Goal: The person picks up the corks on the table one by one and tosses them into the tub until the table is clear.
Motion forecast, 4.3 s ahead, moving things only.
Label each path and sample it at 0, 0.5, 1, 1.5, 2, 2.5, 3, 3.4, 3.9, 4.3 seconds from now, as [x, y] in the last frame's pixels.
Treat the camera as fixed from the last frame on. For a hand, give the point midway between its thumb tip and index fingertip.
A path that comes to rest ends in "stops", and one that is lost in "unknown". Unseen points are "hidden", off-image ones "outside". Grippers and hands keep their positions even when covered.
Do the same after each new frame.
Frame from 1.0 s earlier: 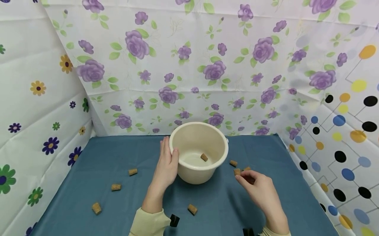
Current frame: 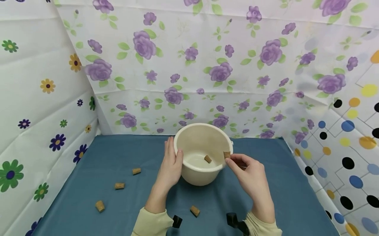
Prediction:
brown cork: [227, 155] [218, 148] [216, 149] [215, 149] [213, 149] [211, 151] [212, 156] [213, 161] [214, 167] [214, 167]
right hand: [223, 156] [216, 150] [213, 151] [212, 151] [210, 152] [209, 152] [210, 152] [210, 152] [211, 152] [214, 152]

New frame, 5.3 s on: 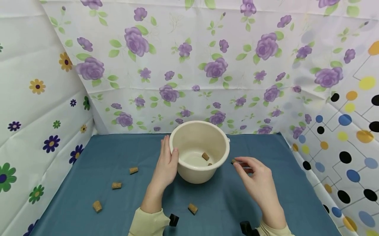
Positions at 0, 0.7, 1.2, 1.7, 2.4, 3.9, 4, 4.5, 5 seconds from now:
right hand: [230, 160] [247, 177] [256, 184] [257, 186] [256, 190] [257, 195] [257, 194] [256, 189] [254, 186]

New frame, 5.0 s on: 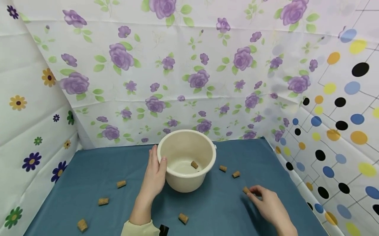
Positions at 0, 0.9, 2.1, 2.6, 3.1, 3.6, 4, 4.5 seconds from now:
brown cork: [246, 191] [238, 180] [225, 169] [220, 165] [214, 161] [208, 161] [205, 158] [199, 156]
right hand: [242, 190] [235, 179] [222, 169] [218, 167] [213, 162] [206, 160] [203, 159] [198, 156]

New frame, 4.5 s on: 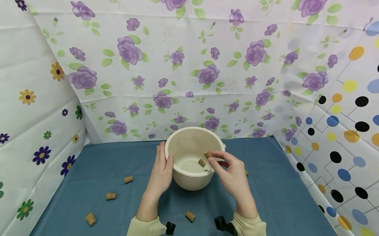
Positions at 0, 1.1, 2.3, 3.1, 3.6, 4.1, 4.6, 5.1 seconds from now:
brown cork: [208, 155] [201, 154] [199, 154] [197, 158] stops
right hand: [207, 155] [199, 155] [197, 154] [196, 152] [197, 153] [198, 152] [206, 152] [221, 152]

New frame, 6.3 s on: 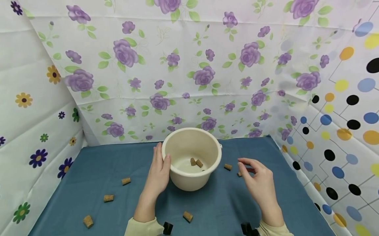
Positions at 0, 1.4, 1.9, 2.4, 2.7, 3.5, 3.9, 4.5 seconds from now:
right hand: [235, 160] [242, 160] [244, 161] [241, 165] [240, 166] [237, 170] [238, 171] [239, 173]

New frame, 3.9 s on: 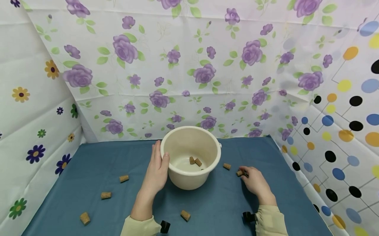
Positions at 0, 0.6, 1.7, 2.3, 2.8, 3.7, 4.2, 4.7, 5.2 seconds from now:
brown cork: [240, 173] [242, 175] [241, 174] [241, 172] [241, 165] [241, 160] stops
right hand: [237, 171] [238, 173] [237, 173] [237, 171] [237, 164] [236, 159] stops

